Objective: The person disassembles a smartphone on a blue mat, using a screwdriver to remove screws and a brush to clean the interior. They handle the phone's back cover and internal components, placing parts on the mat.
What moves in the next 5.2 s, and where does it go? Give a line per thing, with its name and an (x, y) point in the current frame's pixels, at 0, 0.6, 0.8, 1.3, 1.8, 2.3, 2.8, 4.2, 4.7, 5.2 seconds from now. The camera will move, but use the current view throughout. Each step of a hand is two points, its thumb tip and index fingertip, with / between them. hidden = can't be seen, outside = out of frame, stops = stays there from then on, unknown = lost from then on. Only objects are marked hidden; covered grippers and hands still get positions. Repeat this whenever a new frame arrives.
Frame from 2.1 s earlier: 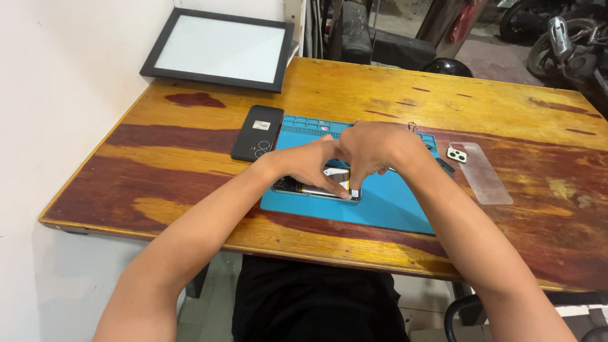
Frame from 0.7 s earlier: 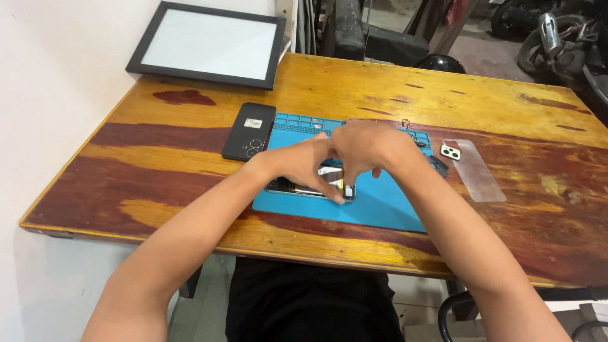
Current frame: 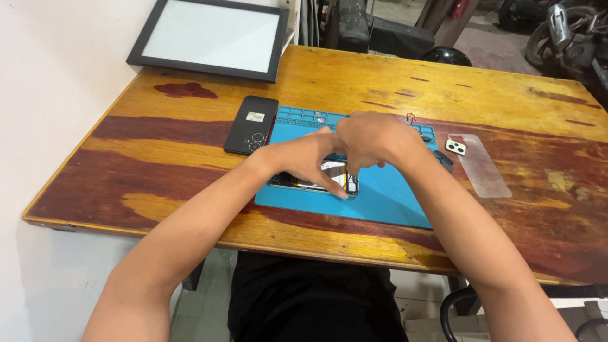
opened smartphone body: (316, 180) (319, 180) (320, 177) (309, 152) (304, 135) (318, 135) (305, 134) (305, 140) stops
silver precision screwdriver: hidden (393, 122) (400, 119) (397, 119) (370, 90) (377, 70) (384, 83) (324, 104) (316, 109) (314, 122)
left hand: (341, 199)/(352, 164) (347, 200)/(346, 162) (348, 202)/(349, 158) (354, 154)/(350, 133) (293, 86)/(328, 95) (301, 77)/(333, 90) (295, 69)/(328, 94) (287, 84)/(322, 103) (285, 84)/(322, 107) (284, 79)/(316, 103)
right hand: (357, 175)/(362, 159) (395, 129)/(407, 115) (407, 123)/(416, 112) (400, 132)/(400, 118) (354, 90)/(351, 82) (362, 71)/(362, 61) (367, 84)/(365, 75) (315, 101)/(319, 102) (309, 113)/(309, 109) (301, 126)/(305, 117)

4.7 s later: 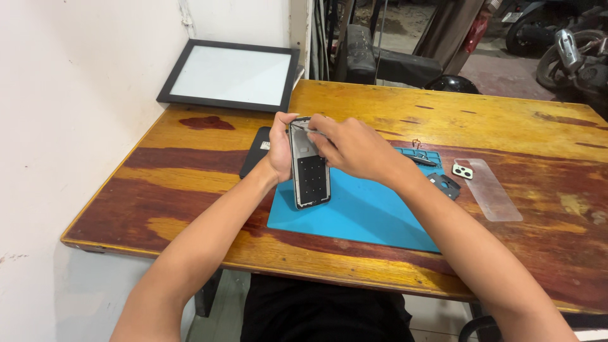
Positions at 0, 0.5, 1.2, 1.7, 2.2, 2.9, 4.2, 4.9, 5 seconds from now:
silver precision screwdriver: (318, 134) (317, 146) (327, 172) hidden hidden hidden (330, 206) (336, 202) (342, 198)
left hand: (292, 112)/(326, 131) (290, 108)/(320, 128) (295, 118)/(319, 132) (292, 125)/(325, 137) (298, 126)/(325, 138) (298, 123)/(323, 137) (298, 119)/(322, 135) (304, 120)/(325, 137) (308, 119)/(327, 137)
right hand: (312, 138)/(312, 134) (305, 150)/(309, 142) (311, 174)/(302, 164) (307, 183)/(300, 164) (311, 184)/(303, 166) (310, 183)/(304, 166) (316, 214)/(303, 210) (331, 212)/(317, 212) (337, 211)/(322, 210)

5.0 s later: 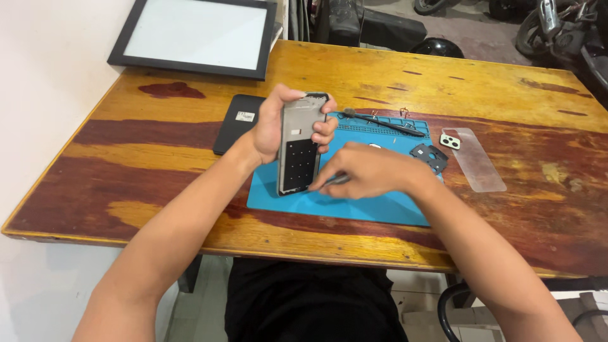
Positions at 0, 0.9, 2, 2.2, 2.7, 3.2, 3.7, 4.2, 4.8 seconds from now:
opened smartphone body: (301, 143) (311, 147) (319, 145) (319, 146) (313, 142) (309, 139) (306, 140) (315, 145) (325, 148)
silver precision screwdriver: (334, 180) hidden (351, 115) (358, 118) (357, 140) (356, 160) (355, 178) (355, 178) (351, 190)
left hand: (299, 91)/(320, 111) (302, 89)/(340, 107) (324, 121)/(335, 91) (323, 130)/(344, 94) (315, 127)/(336, 89) (305, 119)/(319, 90) (304, 119)/(312, 90) (318, 141)/(333, 102) (330, 157)/(350, 118)
right hand: (329, 194)/(313, 191) (343, 120)/(331, 99) (340, 131)/(327, 103) (346, 134)/(335, 106) (346, 165)/(332, 138) (346, 171)/(333, 153) (348, 179)/(332, 166) (349, 181)/(332, 172) (346, 193)/(327, 182)

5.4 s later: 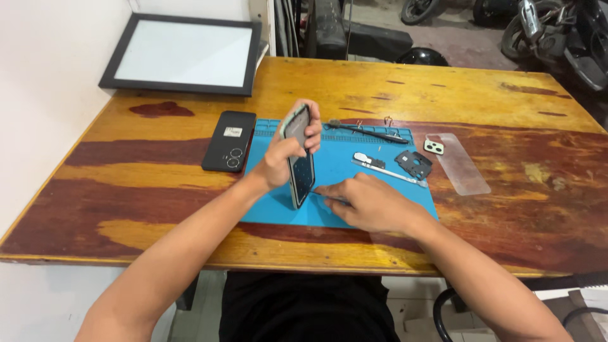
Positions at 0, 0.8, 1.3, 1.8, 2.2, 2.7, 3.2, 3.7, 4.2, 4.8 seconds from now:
silver precision screwdriver: (337, 199) (327, 202) (329, 198) (327, 199) (327, 199) (330, 198) (331, 201) (328, 202) (332, 187) (339, 171)
left hand: (299, 151)/(314, 120) (288, 130)/(314, 121) (290, 146)/(321, 129) (290, 142)/(322, 128) (289, 143)/(321, 128) (289, 142)/(321, 129) (289, 143)/(321, 129) (298, 152)/(329, 134) (276, 106)/(322, 130) (298, 111)/(330, 138)
right hand: (332, 205)/(314, 193) (314, 211)/(306, 203) (320, 207)/(310, 199) (320, 207)/(309, 198) (321, 208)/(310, 199) (321, 208)/(310, 199) (319, 206)/(308, 199) (318, 209)/(300, 201) (314, 193)/(299, 180) (319, 168)/(313, 148)

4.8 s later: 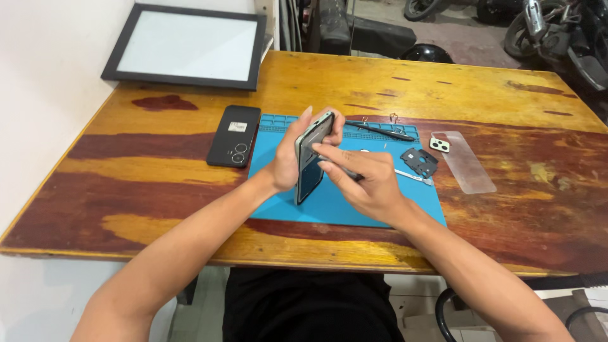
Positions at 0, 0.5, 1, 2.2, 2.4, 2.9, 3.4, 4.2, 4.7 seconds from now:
silver precision screwdriver: (344, 169) (346, 168) (343, 165) (340, 171) (340, 170) (340, 172) (340, 172) (332, 184) (328, 184)
left hand: (305, 107)/(336, 135) (308, 113)/(338, 139) (312, 118)/(333, 138) (313, 122)/(333, 137) (313, 123)/(333, 136) (313, 121)/(331, 137) stops
right hand: (324, 165)/(318, 145) (331, 168)/(332, 160) (326, 165)/(329, 155) (324, 170)/(326, 162) (323, 172)/(326, 162) (323, 174)/(325, 166) (323, 172)/(325, 164) (316, 193)/(311, 153) (315, 190)/(309, 155)

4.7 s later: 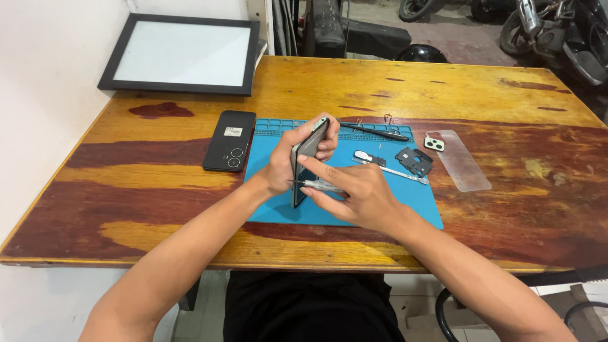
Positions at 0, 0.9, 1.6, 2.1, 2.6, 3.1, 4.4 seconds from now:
opened smartphone body: (307, 161) (331, 150) (327, 162) (326, 163) (327, 163) (324, 143) (293, 171)
silver precision screwdriver: (322, 186) (371, 127) (373, 130) (372, 130) (370, 132) (356, 162) (357, 189)
left hand: (308, 123)/(327, 140) (344, 141)/(322, 116) (342, 136)/(324, 120) (343, 136)/(321, 121) (344, 139)/(321, 122) (330, 133)/(316, 104) (244, 99)/(309, 122)
right hand: (309, 193)/(302, 159) (356, 133)/(354, 126) (354, 135)/(346, 124) (356, 135)/(350, 133) (355, 135)/(350, 138) (340, 163)/(344, 123) (340, 186)/(340, 181)

